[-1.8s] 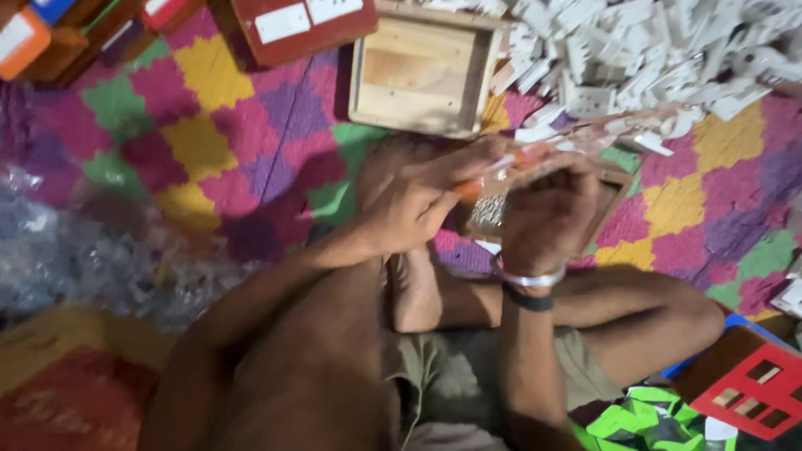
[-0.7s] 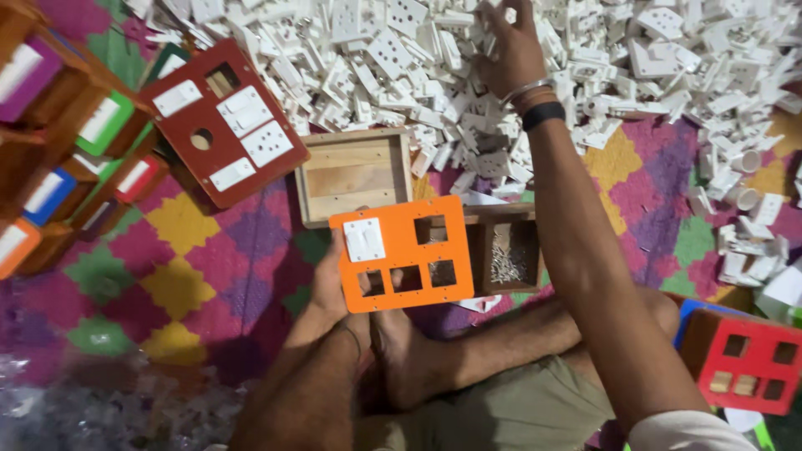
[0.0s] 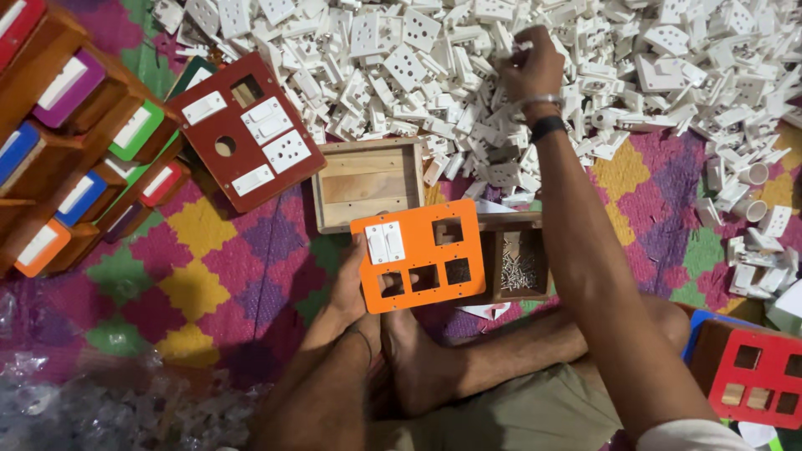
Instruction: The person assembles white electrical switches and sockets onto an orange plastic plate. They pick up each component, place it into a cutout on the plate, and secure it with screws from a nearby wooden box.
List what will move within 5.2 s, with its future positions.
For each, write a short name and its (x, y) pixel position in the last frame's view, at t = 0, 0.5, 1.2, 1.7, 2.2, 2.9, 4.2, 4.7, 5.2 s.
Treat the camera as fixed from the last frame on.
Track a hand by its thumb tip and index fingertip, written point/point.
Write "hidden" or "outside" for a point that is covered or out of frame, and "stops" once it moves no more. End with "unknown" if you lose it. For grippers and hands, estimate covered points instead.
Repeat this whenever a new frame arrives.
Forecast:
orange plastic switch plate: (420, 256) (420, 261) (420, 258) (417, 256) (416, 257) (414, 259) (408, 250) (397, 246) (396, 245)
white rocker switch: hidden (540, 149) (452, 242) (445, 235) (439, 237) (434, 241) (430, 229) (417, 225) (414, 223)
white rocker switch: hidden hidden hidden hidden hidden (433, 162) (444, 223) (433, 221) (431, 218)
left hand: (358, 234)/(390, 220) (361, 242)/(390, 226) (365, 244)/(391, 228) (358, 243)/(388, 229) (358, 242)/(387, 227) (347, 243)/(380, 227) (346, 240)/(377, 222) (330, 239)/(370, 224) (330, 237)/(361, 216)
right hand: (482, 33)/(512, 2) (541, 144)/(538, 119) (457, 239)/(471, 245) (454, 240)/(453, 258) (442, 242)/(451, 241) (411, 160)/(433, 148) (442, 231)/(455, 234) (509, 254)/(510, 261) (498, 267)/(498, 257)

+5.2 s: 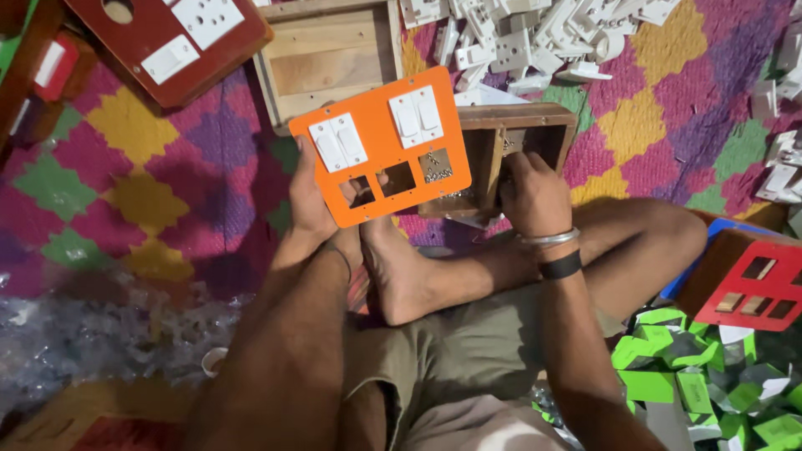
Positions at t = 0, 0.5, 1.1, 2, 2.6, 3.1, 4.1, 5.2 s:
orange plastic switch plate: (383, 148) (392, 150) (394, 153) (404, 147) (410, 145) (407, 150) (398, 166) (383, 157)
white rocker switch: (405, 119) (416, 121) (421, 125) (423, 121) (429, 121) (428, 124) (421, 144) (408, 134)
white rocker switch: (427, 113) (437, 115) (440, 119) (442, 113) (449, 114) (451, 118) (441, 141) (427, 128)
left hand: (298, 139)/(339, 111) (307, 139)/(348, 110) (310, 138)/(353, 112) (320, 116)/(373, 100) (315, 120)/(367, 103) (341, 130)/(319, 88) (385, 163)/(441, 120) (387, 179)/(400, 94)
right hand: (507, 175)/(507, 162) (511, 178)/(524, 177) (462, 155)/(458, 146) (454, 138)/(463, 133) (454, 135)/(464, 117) (451, 139)/(457, 117) (440, 158)/(447, 130) (516, 171)/(515, 163)

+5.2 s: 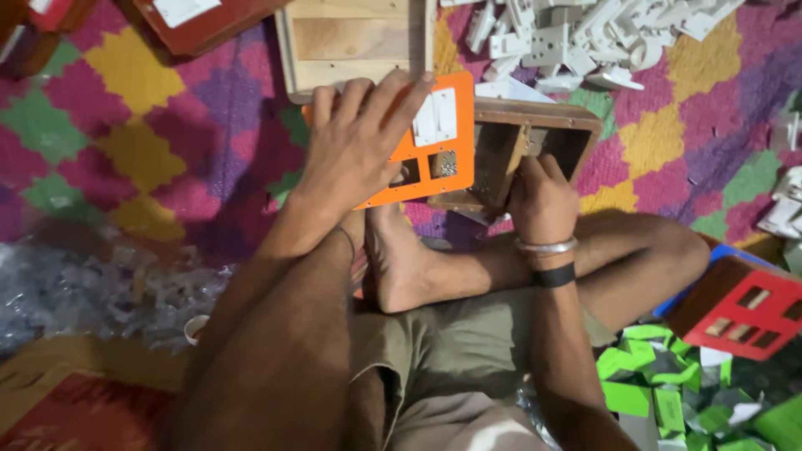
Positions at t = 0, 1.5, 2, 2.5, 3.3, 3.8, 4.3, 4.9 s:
left hand: (395, 164)/(423, 76) (398, 138)/(416, 88) (392, 146)/(418, 87) (392, 145)/(416, 89) (393, 162)/(421, 78) (393, 143)/(428, 87) (402, 141)/(431, 86) (397, 164)/(415, 82)
right hand: (524, 172)/(524, 163) (420, 131)/(455, 132) (427, 135)/(470, 96) (420, 137)/(467, 96) (527, 166)/(526, 162) (479, 136)/(479, 123) (462, 123)/(470, 112) (521, 160)/(522, 151)

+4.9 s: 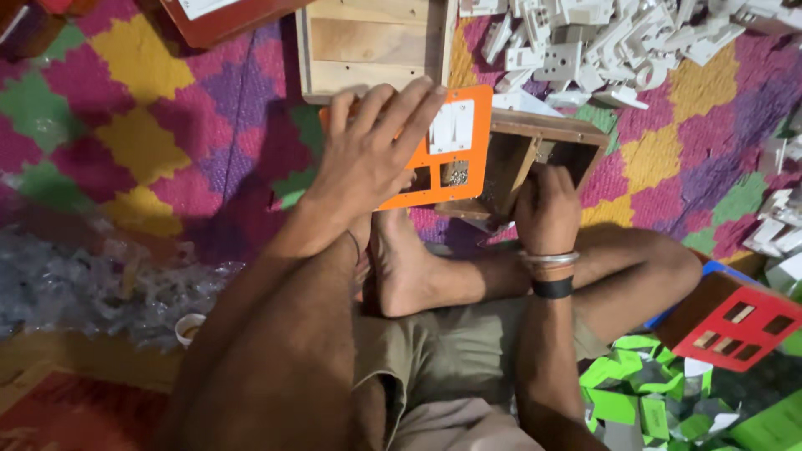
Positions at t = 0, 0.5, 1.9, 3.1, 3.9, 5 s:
orange plastic switch plate: (411, 149) (414, 153) (413, 154) (414, 158) (438, 154) (365, 138)
white rocker switch: (441, 128) (443, 133) (442, 133) (439, 138) (449, 102) (415, 142)
white rocker switch: (462, 125) (466, 129) (466, 132) (463, 137) (467, 92) (428, 124)
left hand: (408, 170)/(436, 91) (403, 162)/(441, 98) (412, 174)/(428, 88) (437, 116)/(435, 105) (440, 167)/(475, 112) (354, 122)/(412, 115)
right hand: (528, 172)/(530, 164) (549, 169)/(552, 169) (485, 148)/(477, 140) (472, 155)/(468, 146) (538, 111)/(491, 96) (467, 152)/(466, 147)

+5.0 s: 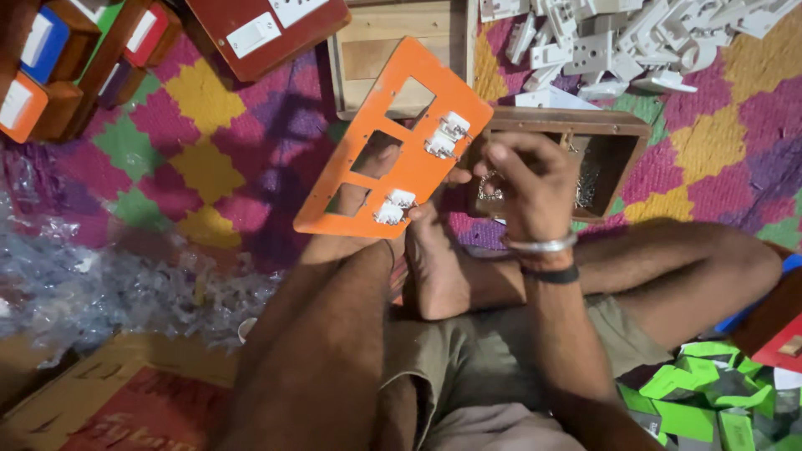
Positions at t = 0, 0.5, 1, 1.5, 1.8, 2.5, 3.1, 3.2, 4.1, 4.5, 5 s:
orange plastic switch plate: (393, 144) (390, 141) (379, 134) (373, 133) (394, 133) (370, 130) (394, 142) (394, 143) (385, 146) (385, 134) (394, 134)
white rocker switch: (441, 144) (438, 141) (426, 133) (419, 131) (446, 140) (415, 127) (443, 145) (444, 144) (434, 148) (434, 133) (443, 133)
white rocker switch: (454, 125) (449, 122) (436, 112) (430, 109) (463, 119) (423, 106) (457, 126) (456, 126) (445, 128) (444, 113) (454, 112)
left hand: (381, 130)/(437, 119) (378, 143)/(428, 135) (365, 133)/(408, 123) (360, 134)/(410, 113) (386, 135)/(448, 123) (390, 127)/(450, 119) (392, 119)/(457, 112) (384, 125)/(450, 118) (416, 126)/(445, 111) (376, 119)/(435, 101) (393, 126)/(443, 90)
right hand: (495, 150)/(494, 146) (478, 128)/(470, 126) (463, 120)/(463, 112) (478, 131)/(463, 123) (501, 152)/(487, 151) (488, 179)/(487, 166) (497, 135)/(492, 132) (489, 126)/(480, 122) (463, 109)/(477, 129) (491, 148)/(462, 136) (489, 176)/(501, 173)

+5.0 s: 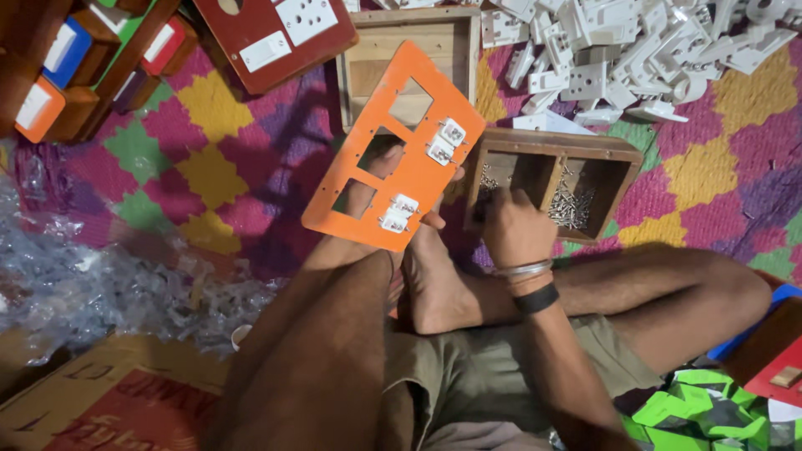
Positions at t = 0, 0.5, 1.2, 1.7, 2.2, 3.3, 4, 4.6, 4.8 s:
orange plastic switch plate: (395, 150) (400, 153) (397, 154) (397, 155) (388, 146) (421, 172) (425, 186) stops
white rocker switch: (441, 152) (445, 154) (443, 153) (441, 154) (435, 146) (462, 171) (466, 183) stops
white rocker switch: (452, 132) (457, 135) (453, 136) (452, 136) (447, 127) (476, 156) (480, 169) stops
left hand: (394, 142)/(443, 111) (389, 153)/(434, 127) (386, 160)/(429, 135) (390, 156)/(429, 134) (375, 145)/(426, 132) (392, 167)/(439, 151) (446, 186)/(460, 152) (451, 195)/(454, 158) (448, 191)/(454, 156)
right hand: (485, 194)/(497, 192) (473, 159)/(466, 159) (464, 165)/(460, 164) (462, 167)/(465, 162) (466, 185)/(460, 168) (492, 191)/(494, 186) (485, 178)/(492, 162) (485, 168)/(492, 168) (483, 167)/(490, 165)

